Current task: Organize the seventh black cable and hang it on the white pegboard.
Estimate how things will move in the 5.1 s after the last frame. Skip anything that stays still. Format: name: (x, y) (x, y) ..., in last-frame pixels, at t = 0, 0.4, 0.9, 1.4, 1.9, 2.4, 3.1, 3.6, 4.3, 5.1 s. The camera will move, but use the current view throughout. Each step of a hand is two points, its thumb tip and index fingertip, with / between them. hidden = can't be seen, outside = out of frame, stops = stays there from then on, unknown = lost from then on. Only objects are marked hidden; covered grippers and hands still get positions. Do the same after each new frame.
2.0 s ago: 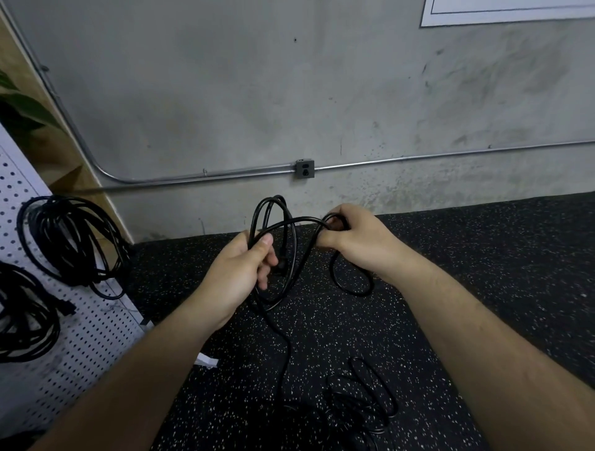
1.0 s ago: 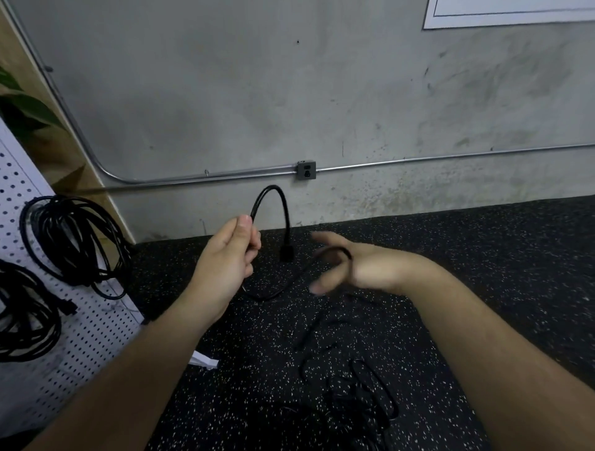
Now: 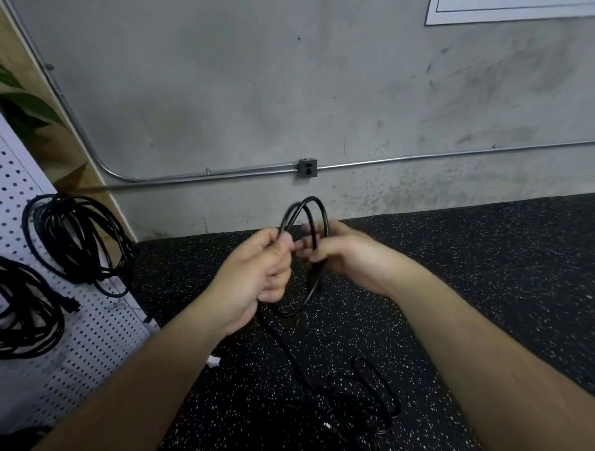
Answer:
black power cable: (299, 256) (274, 241) (223, 235) (301, 240) (308, 254) (272, 227) (246, 236) (293, 260) (270, 219) (265, 227)
left hand: (289, 240)/(294, 254) (251, 214)/(264, 229) (198, 205)/(212, 218) (281, 233)/(288, 244) (290, 238)/(303, 250) (250, 210)/(264, 225) (234, 224)/(241, 239) (279, 248)/(291, 250) (232, 204)/(252, 217) (252, 229)/(265, 243)
right hand: (309, 261)/(299, 238) (270, 346)/(278, 356) (359, 268)/(363, 280) (317, 207)/(310, 209) (301, 205)/(306, 204) (307, 278)/(299, 276) (316, 279)/(323, 295) (303, 214)/(304, 215) (283, 356)/(275, 353) (320, 222)/(311, 226)

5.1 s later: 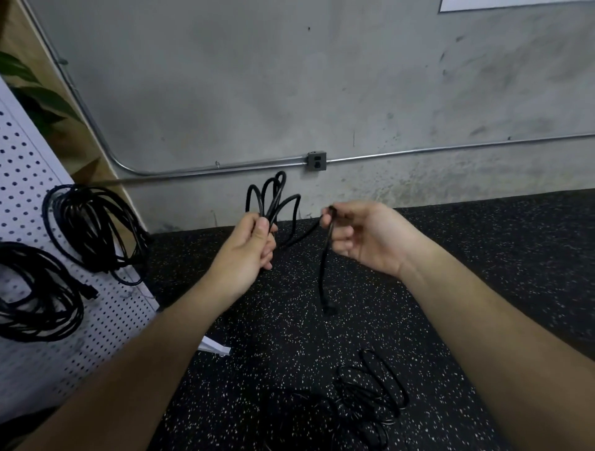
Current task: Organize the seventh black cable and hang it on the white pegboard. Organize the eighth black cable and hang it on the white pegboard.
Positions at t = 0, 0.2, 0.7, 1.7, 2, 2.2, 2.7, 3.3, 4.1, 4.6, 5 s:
black power cable: (277, 216) (288, 220) (301, 268) (297, 274) (264, 289) (238, 301) (183, 348) (120, 344) (124, 360) (127, 361) (104, 369)
left hand: (265, 217)/(277, 232) (283, 225)/(293, 237) (288, 223)/(295, 246) (281, 234)/(283, 276) (240, 258)/(219, 240) (179, 249)/(187, 234) (168, 355)/(164, 352) (71, 364)/(66, 356) (99, 385)/(51, 384) (111, 373)/(89, 351) (231, 389)/(224, 361)
right hand: (331, 211)/(322, 215) (305, 205)/(300, 212) (309, 197)/(325, 189) (324, 207)/(303, 255) (271, 235)/(266, 252) (243, 248)/(235, 264) (172, 337)/(168, 355) (95, 331)/(84, 345) (113, 353)/(112, 332) (117, 366)/(107, 345) (233, 389)/(230, 361)

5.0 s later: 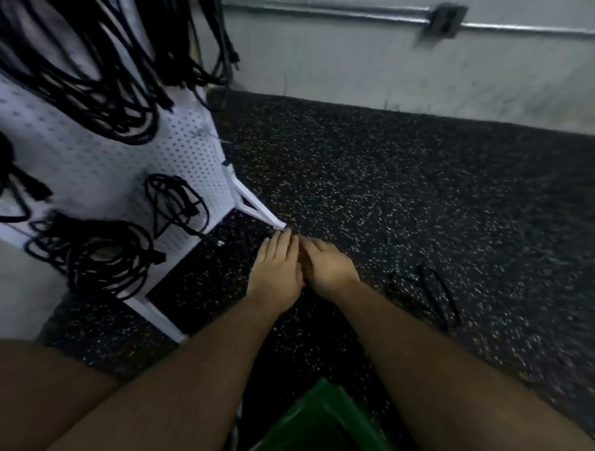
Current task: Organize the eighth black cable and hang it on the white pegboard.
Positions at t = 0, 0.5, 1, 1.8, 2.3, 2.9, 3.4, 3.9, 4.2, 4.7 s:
black power cable: (358, 305) (358, 305) (392, 293) (587, 111) (547, 29) outside outside (589, 69) (592, 44) outside
left hand: (298, 258)/(293, 230) (362, 360)/(362, 328) (396, 291)/(389, 296) (521, 177)/(502, 138) (527, 45)/(546, 65) (560, 103)/(549, 107) (551, 121)/(518, 151) outside/(536, 34) (514, 34)/(528, 66) (543, 110)/(552, 125)
right hand: (299, 259)/(299, 232) (380, 355)/(377, 324) (410, 295)/(409, 295) outside (442, 193)/(434, 188) outside/(581, 87) outside (564, 95)/(544, 107) (592, 46)/outside outside

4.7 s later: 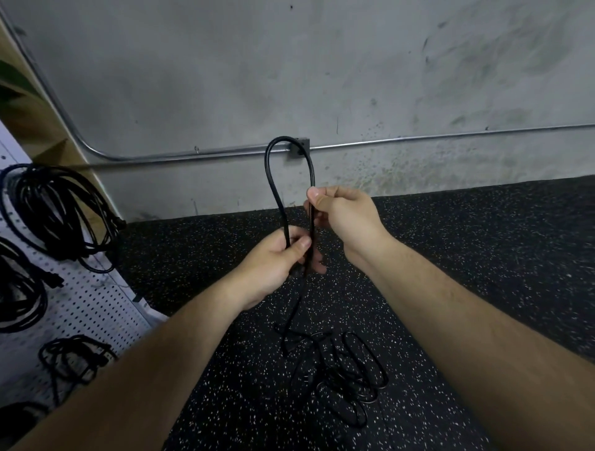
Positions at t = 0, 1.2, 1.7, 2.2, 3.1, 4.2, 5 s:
black power cable: (297, 214) (296, 220) (310, 229) (300, 215) (272, 236) (281, 221) (259, 225)
left hand: (305, 240)/(315, 245) (276, 231)/(293, 233) (304, 235)/(306, 254) (286, 205)/(292, 221) (274, 219)/(285, 233) (249, 167)/(262, 196) (268, 207)/(278, 227)
right hand: (310, 190)/(308, 196) (306, 207)/(318, 206) (331, 197)/(322, 200) (317, 205)/(309, 209) (289, 249)/(286, 245) (309, 231)/(305, 248) (293, 257)/(280, 255)

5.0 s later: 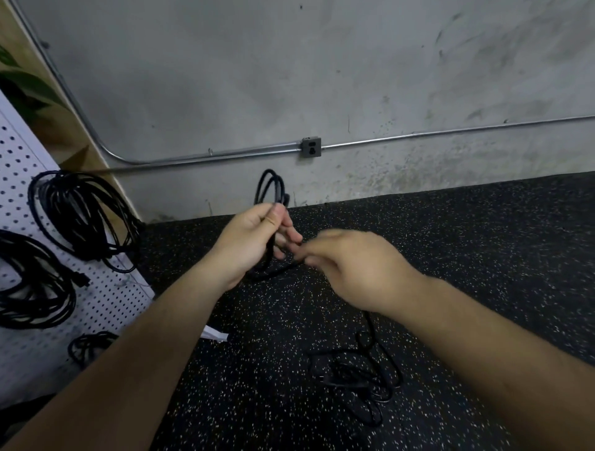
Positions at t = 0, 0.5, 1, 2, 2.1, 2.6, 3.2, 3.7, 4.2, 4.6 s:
black power cable: (272, 225) (285, 227) (298, 227) (298, 242) (290, 236) (298, 235) (266, 218) (265, 222) (276, 235) (263, 311)
left hand: (281, 208)/(290, 227) (265, 183)/(274, 208) (272, 180)/(287, 199) (310, 217)/(311, 242) (296, 203)/(304, 221) (286, 190)/(294, 213) (239, 173)/(254, 191) (244, 177)/(260, 196) (271, 202)/(288, 212) (268, 283)/(273, 297)
right hand: (306, 256)/(293, 254) (352, 232)/(352, 243) (319, 231)/(321, 243) (303, 233)/(331, 219) (319, 226)/(330, 224) (343, 193)/(347, 205) (312, 258)/(298, 237) (316, 251)/(309, 243) (277, 247)/(289, 260) (263, 310)/(232, 256)

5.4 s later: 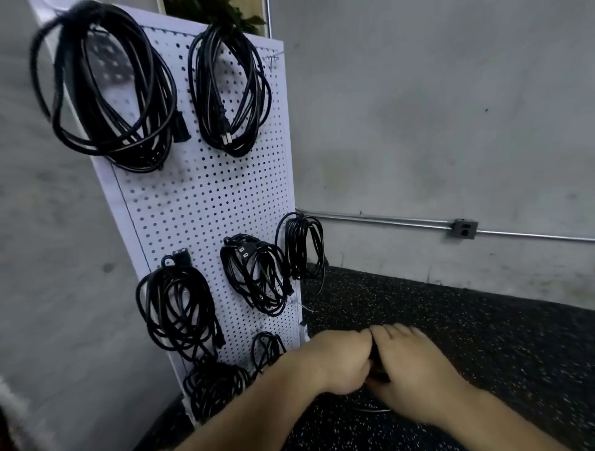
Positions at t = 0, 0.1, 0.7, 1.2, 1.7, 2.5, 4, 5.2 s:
black power cable: (374, 372) (368, 377) (343, 365) (332, 361) (323, 326) (334, 333) (309, 325) (305, 325)
left hand: (370, 354)/(365, 344) (367, 360)/(364, 350) (330, 336)/(332, 340) (320, 351)/(322, 340) (298, 319)/(298, 310) (320, 331)/(325, 328) (310, 313)/(306, 298) (295, 307)/(302, 300)
right hand: (361, 371)/(361, 339) (355, 365)/(358, 342) (333, 352)/(339, 346) (333, 344)/(330, 351) (349, 296)/(365, 295) (342, 308)/(343, 317) (310, 319)/(307, 318) (320, 301)/(317, 302)

